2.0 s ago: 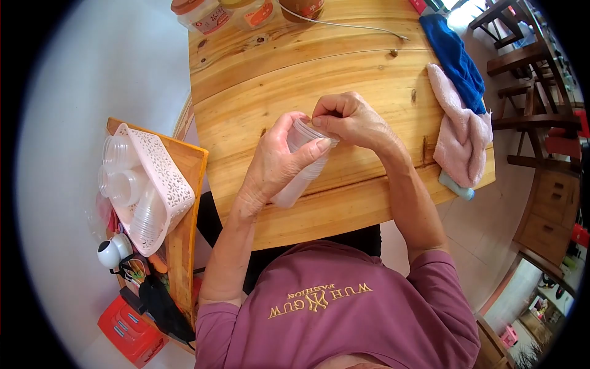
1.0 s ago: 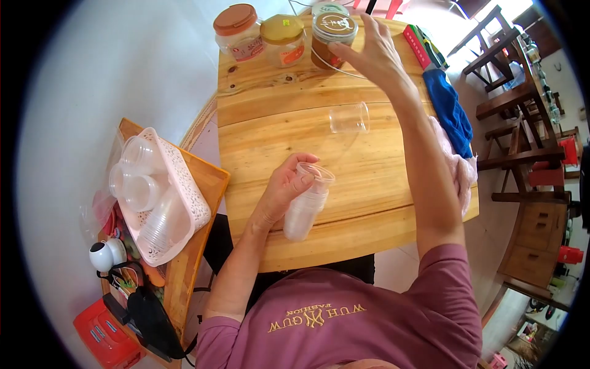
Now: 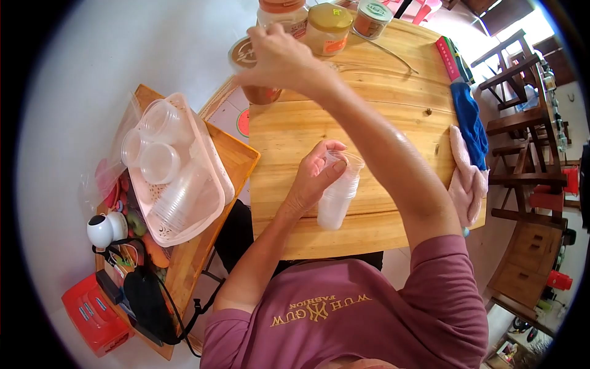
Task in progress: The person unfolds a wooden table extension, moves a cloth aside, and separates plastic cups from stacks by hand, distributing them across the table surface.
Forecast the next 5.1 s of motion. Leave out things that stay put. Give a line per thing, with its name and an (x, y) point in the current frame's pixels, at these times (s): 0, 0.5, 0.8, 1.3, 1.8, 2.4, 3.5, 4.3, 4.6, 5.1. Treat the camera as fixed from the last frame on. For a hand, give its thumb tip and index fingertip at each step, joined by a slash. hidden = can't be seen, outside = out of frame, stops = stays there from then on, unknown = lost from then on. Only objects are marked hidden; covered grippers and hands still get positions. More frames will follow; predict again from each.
pink towel: (466, 180) (466, 180) (466, 180) (466, 180) (466, 180) (466, 180) (486, 182) (446, 76) (425, 44) (425, 51)
clear plastic cup: (385, 156) (385, 156) (385, 156) (385, 156) (385, 156) (384, 149) (375, 113) stops
left hand: (344, 163)/(344, 148) (345, 166)/(345, 147) (346, 165)/(345, 147) (347, 164)/(344, 146) (345, 163)/(341, 144) (344, 164)/(340, 141) (329, 165)/(335, 151) unknown
right hand: (237, 78)/(257, 39) (374, 39)/(379, 40) (400, 62)/(403, 60) (407, 65)/(406, 65) (390, 71)/(392, 70) (380, 174)/(386, 131) (507, 179)/(505, 179) unknown

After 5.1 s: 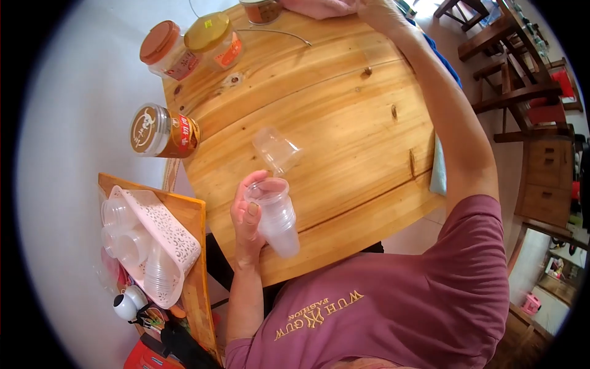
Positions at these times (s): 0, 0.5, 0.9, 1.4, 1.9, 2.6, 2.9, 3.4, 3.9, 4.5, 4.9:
stack of clear plastic cups: (276, 218) (276, 219) (283, 222) (281, 218) (273, 216) (270, 204) (272, 202) (282, 189) (293, 190) (294, 194) (294, 197)
jar with brown lid and red-orange label: (165, 132) (165, 132) (165, 132) (165, 132) (165, 132) (165, 132) (165, 132) (165, 132) (172, 130) (189, 133) (196, 169)
pink towel: (320, 7) hidden hidden hidden hidden (332, 4) stops
left hand: (253, 209)/(264, 173) (259, 203)/(268, 170) (272, 200)/(277, 171) (266, 196)/(270, 169) (261, 192)/(263, 163) (263, 167)/(269, 150) (251, 163)/(263, 147) (240, 137)/(205, 119) (167, 111)/(126, 102) (198, 129)/(161, 95) (200, 178)/(167, 134)
right hand: outside (436, 110)/(429, 97) (322, 163)/(308, 149) (414, 130)/(414, 112) (441, 144)/(437, 126) (278, 177)/(279, 171) (281, 180)/(279, 169) (283, 185)/(292, 172) (288, 178)/(294, 169) (287, 184)/(291, 170) (285, 186)/(293, 173)

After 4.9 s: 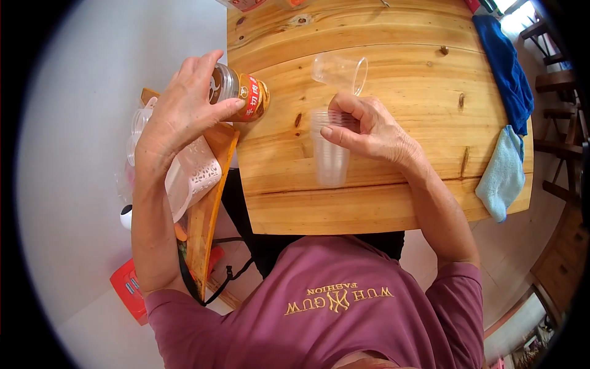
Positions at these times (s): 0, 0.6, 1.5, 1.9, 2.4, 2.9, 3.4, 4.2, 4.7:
clear jar with yellow lid: (295, 3) outside (240, 31) stops
clear jar with orange lid: (242, 4) (242, 4) (242, 4) outside outside outside outside outside outside
left hand: (238, 100)/(215, 52) outside (246, 36)/(228, 2) outside outside outside outside outside (307, 99)/(300, 6)

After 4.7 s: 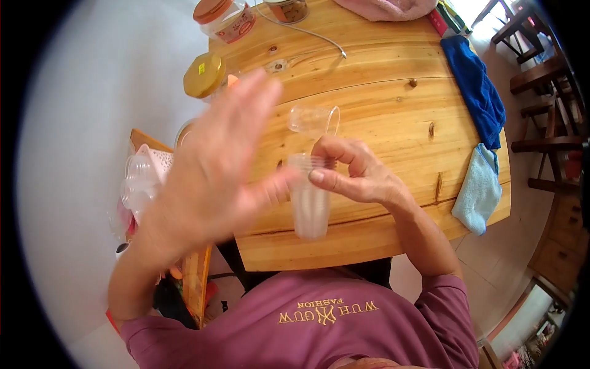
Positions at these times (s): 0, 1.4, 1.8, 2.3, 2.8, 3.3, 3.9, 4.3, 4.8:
stack of clear plastic cups: (311, 196) (313, 187) (311, 193) (313, 194) (295, 170) (301, 200) (301, 199) (298, 206) (301, 200)
clear jar with yellow lid: (210, 78) (210, 78) (210, 78) (223, 72) stops
left hand: (284, 162)/(273, 76) (240, 180)/(225, 166) (164, 138)/(142, 116) (225, 74)/(198, 51) (291, 185)/(252, 110) (322, 187)/(302, 158) (315, 187)/(294, 152) (302, 175)/(302, 158) (308, 169)/(306, 160)
right hand: (310, 179)/(319, 171) (314, 164)/(322, 163) (310, 172)/(320, 169) (310, 175)/(320, 172) (318, 161)/(321, 158) (316, 172)/(316, 169) (321, 155)/(320, 156) (313, 179)/(309, 174) (320, 163)/(322, 161)

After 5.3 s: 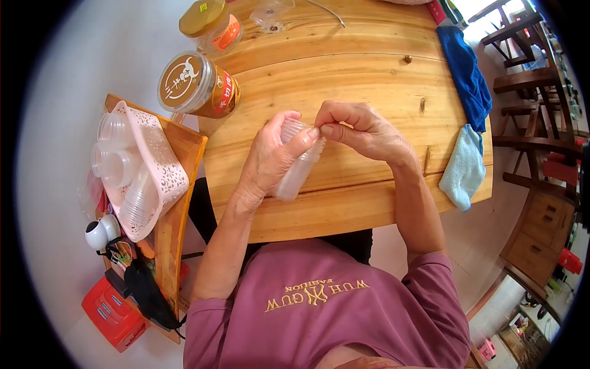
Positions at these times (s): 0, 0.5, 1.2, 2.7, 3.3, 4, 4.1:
stack of clear plastic cups: (297, 159) (293, 149) (298, 128) (291, 140) (290, 135) stops
clear plastic cup: hidden (335, 68) (366, 31) stops
clear plastic cup: hidden hidden (310, 109) (368, 58) stops
clear plastic cup: hidden hidden hidden (300, 85) (285, 27) stops
clear plastic cup: hidden hidden hidden hidden (324, 99) (336, 55) (336, 55)
clear plastic cup: hidden hidden hidden hidden hidden (315, 105) (316, 76)
left hand: (315, 130)/(301, 120) (314, 122)/(292, 108) (327, 133)/(296, 100) (317, 147)/(283, 114) (316, 139)/(284, 108) stops
right hand: (320, 130)/(320, 129) (355, 77)/(354, 72) (323, 114)/(322, 117) (313, 120)/(314, 112) (339, 94)/(347, 83) (330, 103)/(333, 100) (341, 92)/(346, 81)

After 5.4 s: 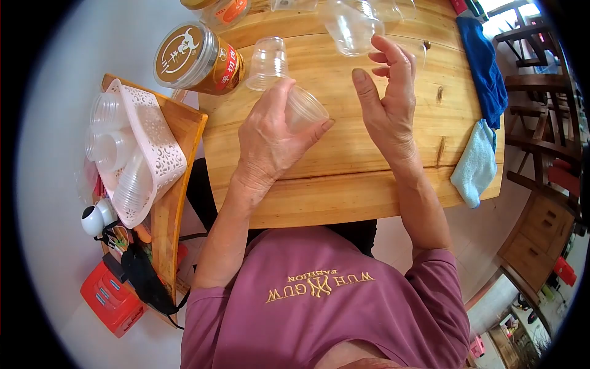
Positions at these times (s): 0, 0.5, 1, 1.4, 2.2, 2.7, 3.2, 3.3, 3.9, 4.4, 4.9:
stack of clear plastic cups: (301, 114) (302, 114) (302, 113) (301, 113) (311, 125) (321, 125) (328, 129) (326, 131) (328, 129) (329, 128) (328, 133)
clear plastic cup: (410, 55) (410, 55) (410, 55) (410, 55) (362, 113) (307, 65) stops
clear plastic cup: (348, 28) (305, 32) stops
clear plastic cup: hidden hidden hidden hidden hidden hidden (355, 103) (374, 91) (391, 80) stops
left hand: (328, 122)/(291, 81) (329, 123)/(294, 84) (329, 120)/(295, 85) (328, 122)/(294, 87) (331, 137)/(302, 93) (343, 142)/(315, 92) (350, 142)/(328, 95) (344, 141)/(324, 95) (349, 143)/(328, 94) (353, 140)/(329, 100) (344, 143)/(328, 102)
right hand: (361, 63)/(372, 46) (436, 215)/(423, 219) (443, 321)/(440, 324) (434, 300)/(435, 300) (364, 119)/(375, 90) (368, 121)/(377, 97) (379, 115)/(386, 104) (401, 101)/(417, 80) (346, 136)/(349, 134) (352, 128)/(353, 129) (349, 138)/(354, 136)

